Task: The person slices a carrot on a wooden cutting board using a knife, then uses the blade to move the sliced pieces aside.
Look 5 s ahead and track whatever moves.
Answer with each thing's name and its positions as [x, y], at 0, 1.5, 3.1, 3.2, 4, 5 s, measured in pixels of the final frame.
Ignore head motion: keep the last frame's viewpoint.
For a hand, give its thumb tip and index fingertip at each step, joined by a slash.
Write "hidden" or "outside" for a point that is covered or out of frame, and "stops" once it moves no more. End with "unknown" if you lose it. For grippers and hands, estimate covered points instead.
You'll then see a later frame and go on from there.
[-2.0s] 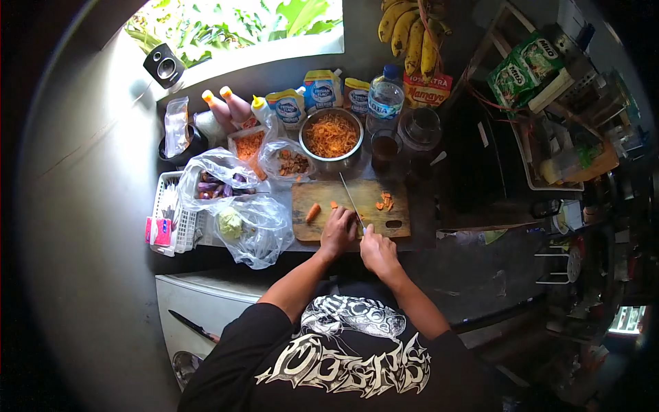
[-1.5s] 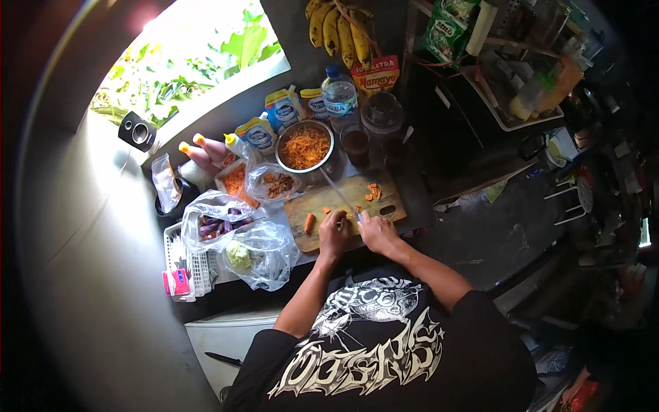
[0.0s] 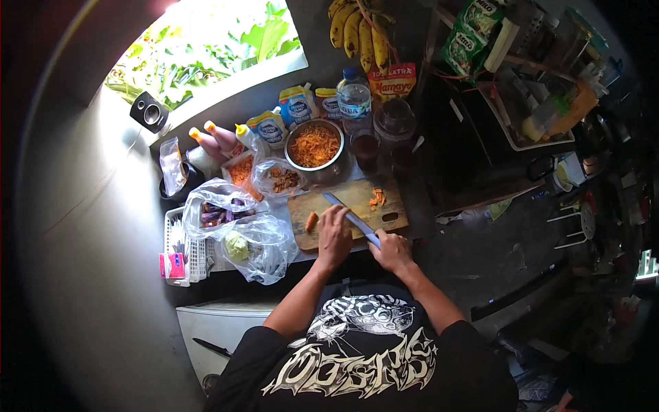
kitchen knife with pale blue handle: [355, 220] [354, 211] [348, 206] stops
right hand: [371, 245]/[377, 237] [366, 237]/[373, 236] [364, 230]/[371, 230] stops

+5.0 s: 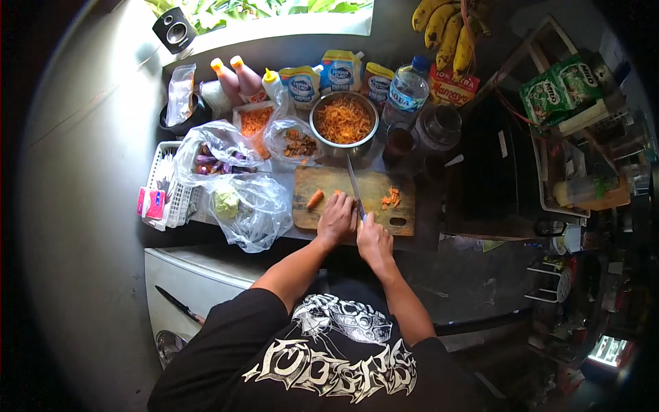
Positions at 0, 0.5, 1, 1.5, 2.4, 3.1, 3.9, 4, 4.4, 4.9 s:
kitchen knife with pale blue handle: [357, 194] [356, 197] [379, 189] [365, 193] [362, 197] [360, 196] [358, 192] [358, 193] [355, 195] [356, 198]
small carrot chunk: [338, 193] [338, 193] [335, 186] [362, 206] [362, 206] [361, 205] hidden hidden hidden hidden
left hand: [355, 209]/[352, 205] [352, 211]/[349, 205] [341, 202]/[344, 191] [362, 213]/[360, 205] [358, 214]/[358, 204] [359, 214]/[359, 204] [357, 212]/[355, 205] [356, 213]/[354, 205] [355, 211]/[352, 202] [353, 210]/[350, 201]
right hand: [362, 223]/[370, 223] [361, 229]/[369, 228] [379, 219]/[386, 219] [368, 222]/[375, 222] [369, 225]/[376, 225] [370, 224]/[374, 224] [364, 219]/[371, 218] [363, 219]/[370, 219] [365, 223]/[370, 221] [367, 229]/[370, 228]

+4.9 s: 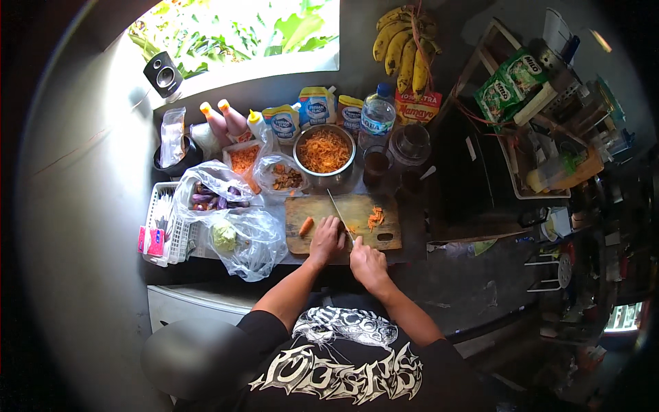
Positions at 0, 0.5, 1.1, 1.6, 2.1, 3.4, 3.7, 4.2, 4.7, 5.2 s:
kitchen knife with pale blue handle: [344, 221] [344, 219] [339, 215] [342, 216] [348, 223] [357, 214] [342, 209] [289, 193] [331, 152] [321, 189]
wooden cutting board: [343, 224] [343, 224] [343, 224] [343, 224] [343, 224] [314, 227] [280, 222] [253, 199] [263, 182] [277, 199]
pile of sliced carrot strips: [376, 217] [376, 217] [376, 217] [376, 217] [376, 217] [352, 219] [313, 197] [274, 159] hidden hidden
left hand: [343, 233]/[339, 225] [343, 233]/[340, 226] [343, 231]/[340, 226] [342, 232]/[339, 227] [328, 242]/[326, 237] [267, 224]/[272, 223] [225, 237]/[233, 230] [214, 225]/[220, 219] [224, 206]/[230, 200] [230, 214]/[236, 208]
right hand: [358, 248]/[360, 247] [355, 245]/[359, 243] [352, 242]/[357, 240] [350, 241]/[356, 238] [360, 249]/[366, 248] [369, 241]/[372, 233] [349, 223]/[350, 214] [314, 211]/[320, 204] [342, 171]/[349, 175] [337, 211]/[344, 207]

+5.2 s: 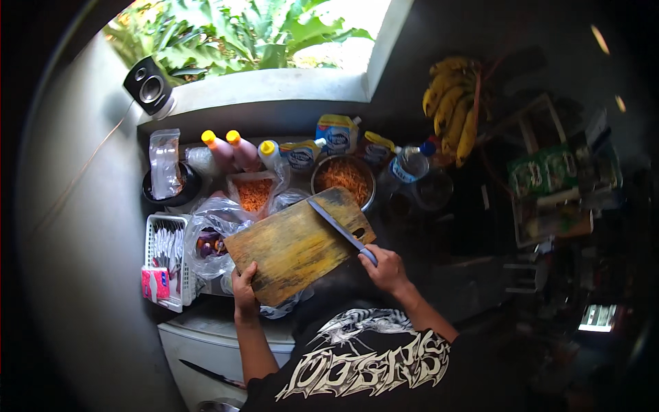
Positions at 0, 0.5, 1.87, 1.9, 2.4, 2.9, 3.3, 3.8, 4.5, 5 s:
kitchen knife with pale blue handle: [344, 232] [360, 254] [387, 251] [387, 251] [384, 250] [361, 254] [359, 255] [347, 258] [347, 258] [344, 252]
wooden cutting board: [301, 245] [319, 275] [352, 258] stops
left hand: [251, 264]/[254, 252] [274, 286]/[276, 277] [310, 272]/[305, 253] [312, 273]/[308, 253] [340, 267]/[339, 250] [350, 268]/[349, 262] [344, 269]/[345, 263] stops
right hand: [362, 256]/[366, 249] [376, 277]/[380, 268] [392, 276]/[400, 262] [392, 276]/[400, 263] [392, 276]/[399, 266] [371, 276]/[374, 273] [365, 278]/[369, 280] [353, 283]/[359, 285] [356, 283]/[359, 284] [352, 278]/[355, 278]

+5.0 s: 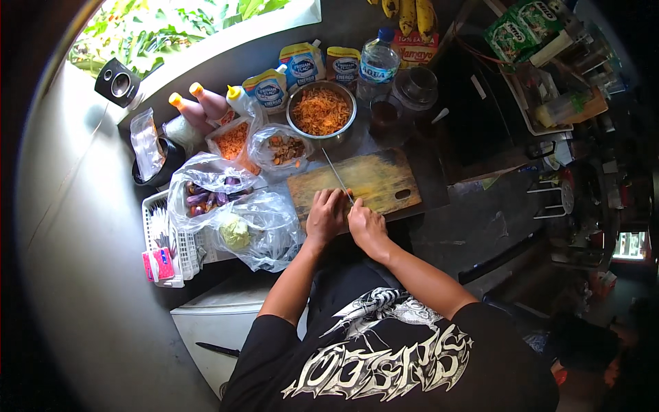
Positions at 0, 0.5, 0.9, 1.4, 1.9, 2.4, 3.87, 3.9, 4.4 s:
kitchen knife with pale blue handle: [342, 183] [344, 180] [355, 176] [365, 180] [348, 178] [347, 179] [345, 182] [345, 179] [350, 175]
right hand: [357, 211]/[361, 210] [352, 203]/[359, 204] [364, 204]/[370, 205] [372, 205]/[377, 208] [360, 206]/[366, 209] stops

